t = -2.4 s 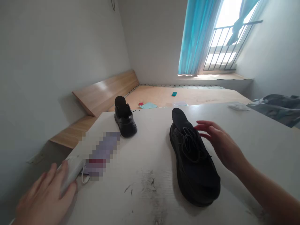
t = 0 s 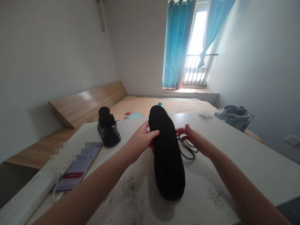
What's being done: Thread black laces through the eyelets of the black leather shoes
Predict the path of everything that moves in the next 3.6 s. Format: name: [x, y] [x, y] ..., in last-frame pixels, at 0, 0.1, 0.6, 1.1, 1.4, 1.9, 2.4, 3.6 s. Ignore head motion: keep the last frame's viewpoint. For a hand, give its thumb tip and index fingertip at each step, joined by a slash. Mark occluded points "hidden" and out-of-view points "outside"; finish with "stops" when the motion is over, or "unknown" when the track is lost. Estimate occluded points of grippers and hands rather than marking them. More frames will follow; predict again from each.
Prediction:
black leather shoe: [164, 178] [164, 178] [169, 167] [169, 172] [168, 170] [166, 171] [166, 172] [160, 175]
black insole: [166, 152] [168, 146] [181, 131] [173, 150] [176, 144] [181, 159] [184, 159] [189, 176]
left hand: [162, 132]/[162, 124] [163, 131]/[162, 123] [162, 159]/[166, 144] [162, 146]/[162, 143] [157, 145]/[155, 146] [150, 136]/[150, 135] [156, 153]/[156, 141] [154, 163]/[156, 140]
right hand: [181, 128]/[173, 134] [180, 130]/[170, 136] [180, 135]/[177, 131] [174, 156]/[165, 132] [171, 145]/[165, 132] [180, 172]/[171, 138] [189, 175]/[188, 168] [169, 162]/[169, 165]

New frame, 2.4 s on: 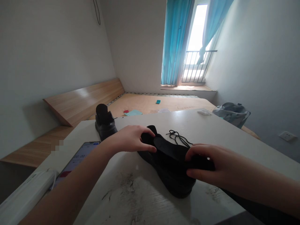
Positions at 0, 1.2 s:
black leather shoe: [166, 169] [160, 171]
black insole: [184, 155] [188, 172]
left hand: [156, 150]/[155, 137] [153, 160]/[155, 137]
right hand: [189, 172]/[188, 164] [169, 159]/[168, 162]

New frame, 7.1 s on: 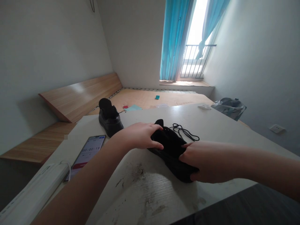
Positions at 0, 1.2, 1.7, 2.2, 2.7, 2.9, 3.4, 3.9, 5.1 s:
black leather shoe: [172, 154] [163, 157] [160, 165] [160, 165] [160, 165] [161, 167] [158, 167] [159, 169] [161, 167]
black shoelace: [185, 132] [177, 132] [159, 121] [158, 127] [163, 127] [166, 128] stops
left hand: [164, 147]/[163, 131] [166, 184]/[167, 189] [157, 114]/[155, 124] [128, 95]/[129, 99] [151, 118]/[154, 115] [168, 140]/[165, 143] [166, 145]/[162, 146] [167, 142]/[163, 145] [152, 110]/[163, 110]
right hand: [193, 177]/[191, 173] [173, 135]/[174, 134] [152, 116]/[155, 122] [182, 106]/[179, 108] [175, 120]/[171, 120] [172, 129]/[172, 137] [172, 143]/[167, 143] [171, 142]/[172, 150] [171, 113]/[169, 118]

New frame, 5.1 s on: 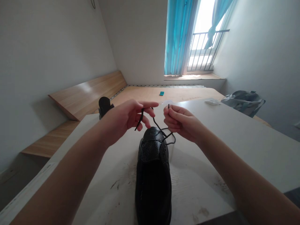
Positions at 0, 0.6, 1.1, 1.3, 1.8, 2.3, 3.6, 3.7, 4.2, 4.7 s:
black shoelace: [160, 129] [160, 130] [142, 130] [144, 132] [141, 137] [141, 138] [171, 130] [184, 125] [179, 132] [164, 138]
left hand: [144, 108]/[158, 107] [147, 121]/[152, 122] [147, 131]/[146, 135] [141, 133]/[142, 136] [135, 141]/[134, 146] [135, 143]/[133, 150] [131, 123]/[140, 112] [136, 126]/[144, 121] [158, 118]/[162, 115] [157, 140]/[155, 125]
right hand: [166, 111]/[165, 117] [155, 120]/[154, 134] [146, 135]/[149, 140] [144, 136]/[146, 139] [148, 140]/[145, 142] [146, 145]/[143, 144] [218, 87]/[223, 92] [241, 75]/[244, 82] [188, 102]/[185, 101] [159, 129]/[156, 121]

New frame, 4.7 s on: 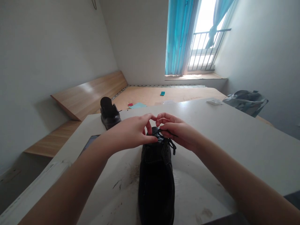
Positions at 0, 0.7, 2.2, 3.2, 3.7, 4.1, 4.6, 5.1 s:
black leather shoe: [156, 173] [156, 173] [156, 173] [156, 173] [156, 173] [156, 173] [157, 177] [158, 179]
black shoelace: [166, 137] [166, 138] [165, 138] [167, 138] [167, 139] [188, 123] [191, 145] [194, 144]
left hand: [159, 140]/[157, 125] [169, 137]/[160, 124] [154, 124]/[157, 124] [158, 120]/[158, 119] [158, 118]/[160, 117] [176, 141]/[175, 144] [164, 157]/[178, 142] [162, 158]/[175, 149]
right hand: [161, 129]/[158, 120] [162, 117]/[162, 117] [159, 126]/[158, 129] [160, 120]/[161, 122] [158, 121]/[161, 130] [212, 74]/[204, 96] [198, 120]/[209, 138] [240, 130]/[252, 161]

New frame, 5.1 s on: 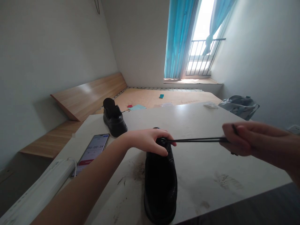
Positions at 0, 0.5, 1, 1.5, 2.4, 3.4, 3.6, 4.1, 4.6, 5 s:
black leather shoe: [161, 174] [160, 172] [161, 168] [164, 168] [159, 159] [159, 159] [159, 159] [159, 159] [159, 159] [157, 164]
black shoelace: [195, 140] [145, 116] [167, 121] [170, 117] [161, 120] [158, 136] [159, 137] [156, 138] [161, 145] [153, 139]
left hand: [165, 154]/[176, 147] [169, 155]/[173, 149] [172, 134]/[168, 123] [162, 136]/[163, 129] [152, 99]/[151, 107] [143, 136]/[141, 146] [145, 138]/[142, 150] [141, 148]/[135, 154] [149, 146]/[144, 153] [144, 146]/[146, 143]
right hand: [231, 127]/[241, 152] [140, 64]/[147, 89] [170, 103]/[173, 107] [173, 105]/[176, 107] [169, 107]/[171, 108] [176, 144]/[178, 145] [176, 145]/[177, 145] [172, 146]/[175, 146] [168, 145]/[159, 141] [163, 153]/[157, 145]

